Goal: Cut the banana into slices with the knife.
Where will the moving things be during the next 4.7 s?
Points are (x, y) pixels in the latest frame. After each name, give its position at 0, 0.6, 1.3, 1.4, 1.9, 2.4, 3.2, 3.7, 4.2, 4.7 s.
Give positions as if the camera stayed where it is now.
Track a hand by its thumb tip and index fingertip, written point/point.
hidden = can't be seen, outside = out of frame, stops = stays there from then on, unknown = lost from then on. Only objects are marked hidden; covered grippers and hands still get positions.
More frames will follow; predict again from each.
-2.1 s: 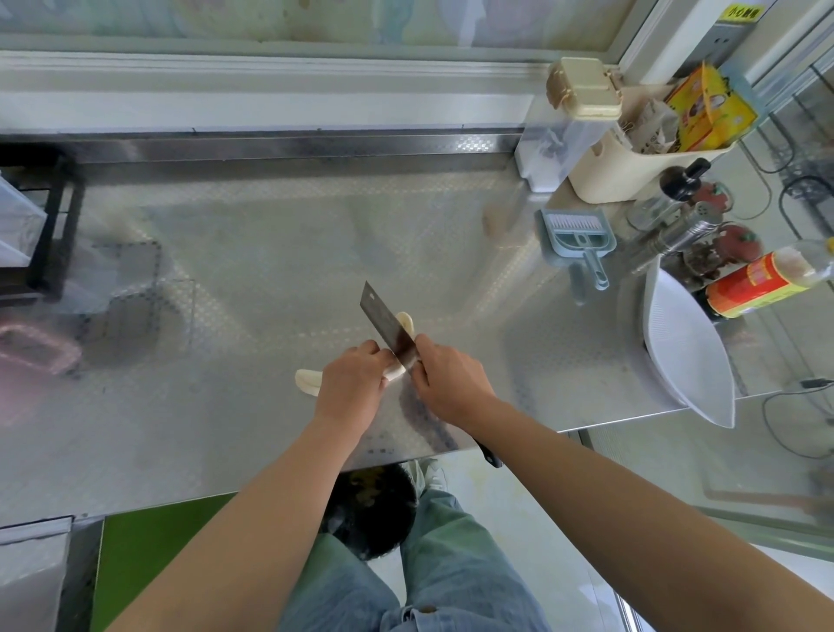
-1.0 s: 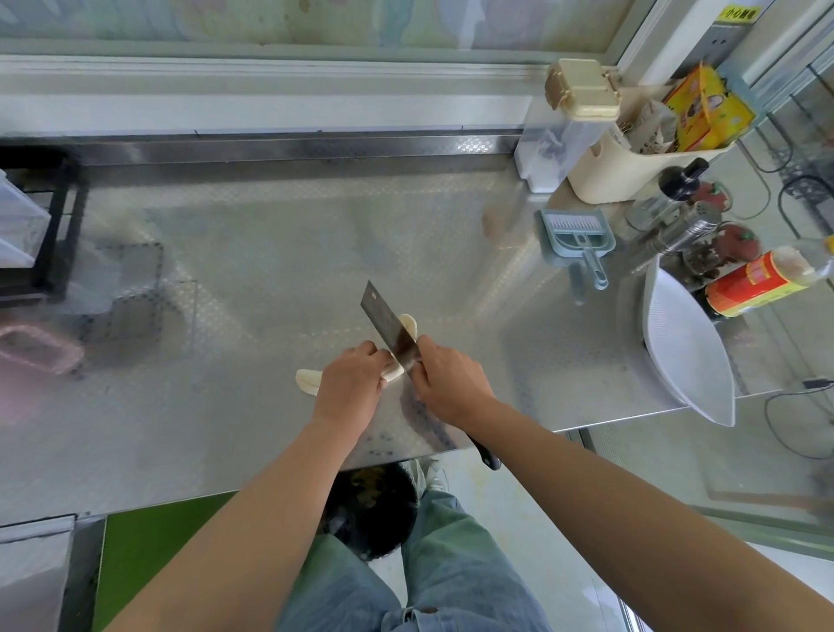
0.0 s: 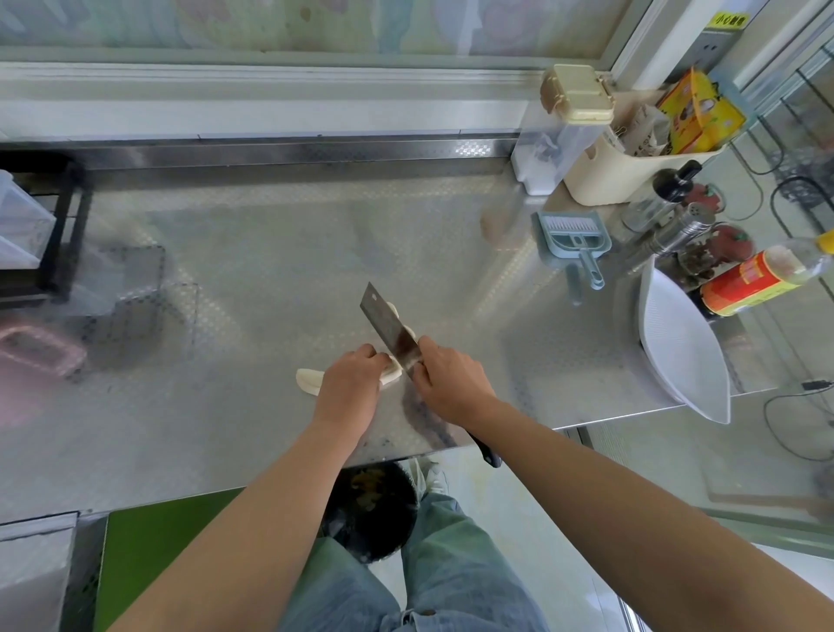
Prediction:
cleaver with black handle: (392, 331) (392, 335) (393, 332) (392, 334) (391, 338) (386, 344) (390, 340) (391, 338) (387, 344) (382, 349)
right hand: (419, 360)/(425, 365) (417, 362)/(422, 368) (418, 360)/(427, 364) (417, 361)/(426, 364) (417, 364)/(422, 366) (412, 377)/(416, 377) (417, 367)/(422, 372) (418, 365)/(425, 372) (414, 372)/(419, 375) (411, 381)/(411, 382)

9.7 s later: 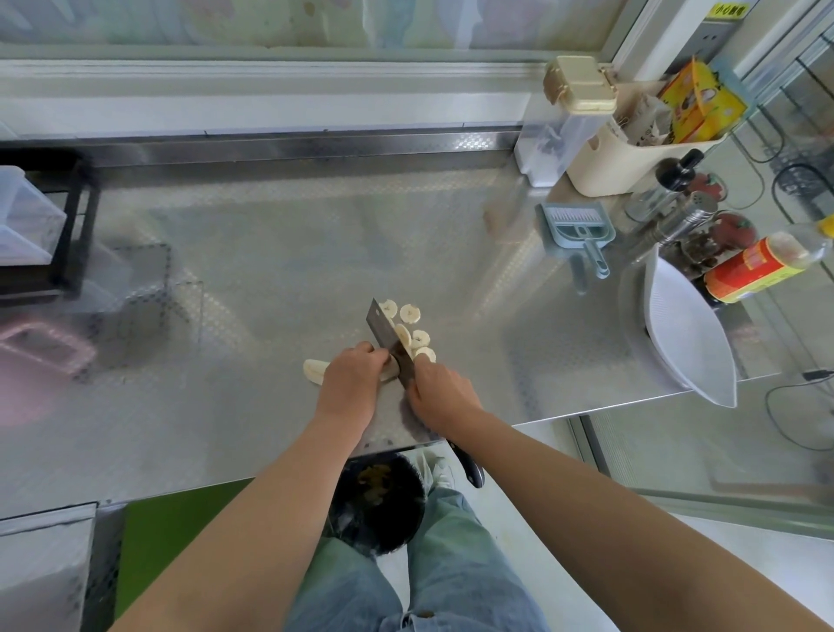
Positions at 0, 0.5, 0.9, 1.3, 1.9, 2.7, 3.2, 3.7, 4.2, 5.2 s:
left hand: (372, 370)/(382, 363) (366, 385)/(375, 373) (364, 386)/(376, 379) (373, 368)/(380, 363) (363, 374)/(377, 366) (371, 372)/(377, 369) (361, 377)/(373, 367) stops

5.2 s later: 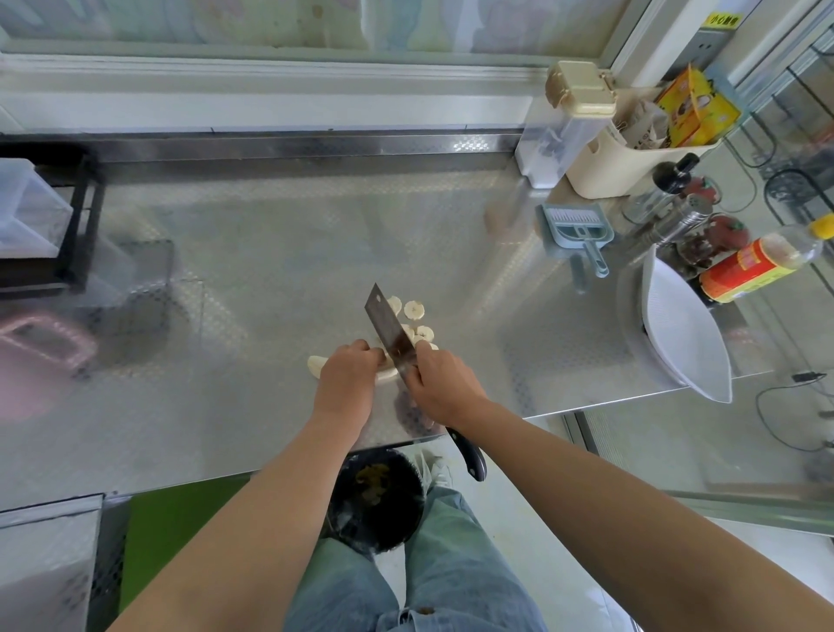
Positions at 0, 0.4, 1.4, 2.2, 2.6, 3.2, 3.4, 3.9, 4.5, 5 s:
left hand: (366, 373)/(378, 367) (368, 371)/(378, 365) (368, 372)/(378, 364) (358, 390)/(369, 374) (361, 390)/(369, 379) (361, 381)/(368, 375) (360, 372)/(371, 369) (355, 382)/(366, 379) (362, 376)/(369, 373) (362, 366)/(370, 360)
right hand: (410, 361)/(422, 370) (407, 377)/(415, 378) (409, 360)/(422, 368) (408, 361)/(418, 370) (405, 365)/(415, 371) (400, 376)/(404, 380) (405, 366)/(412, 373) (406, 364)/(415, 371) (398, 377)/(404, 382) (402, 365)/(412, 371)

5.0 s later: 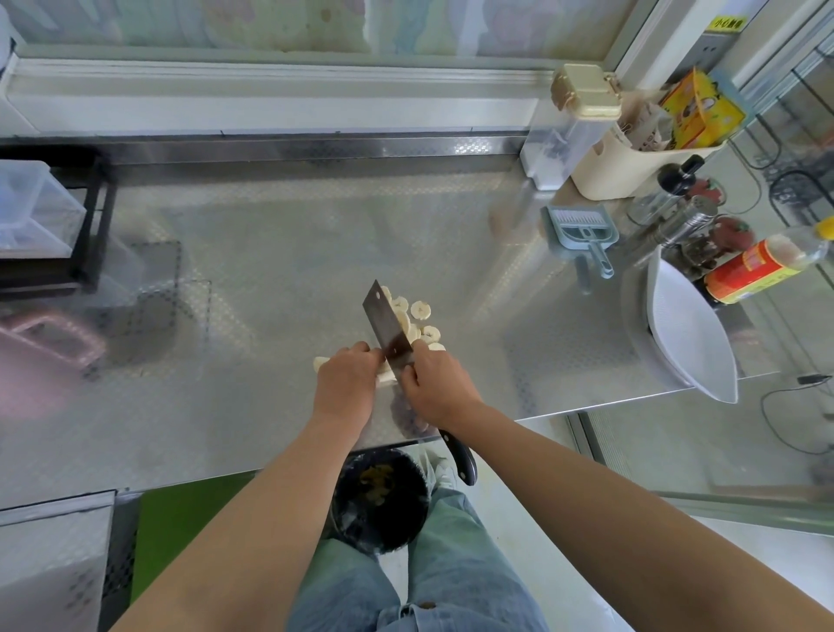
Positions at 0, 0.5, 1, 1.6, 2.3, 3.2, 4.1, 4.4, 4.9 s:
cleaver with black handle: (388, 331) (389, 336) (385, 337) (389, 333) (382, 341) (387, 334) (386, 333) (384, 336) (377, 344)
left hand: (370, 365)/(377, 359) (370, 365)/(378, 363) (368, 367)/(374, 362) (366, 368)/(370, 366) (368, 373)/(371, 370) (366, 371)/(371, 370) (363, 369)/(369, 367) (365, 368)/(370, 366) (365, 375)/(368, 374)
right hand: (410, 364)/(419, 370) (406, 368)/(415, 376) (404, 371)/(413, 379) (410, 365)/(419, 372) (401, 377)/(410, 383) (405, 368)/(415, 374) (406, 365)/(415, 371) (403, 370)/(412, 376) (397, 381)/(406, 386)

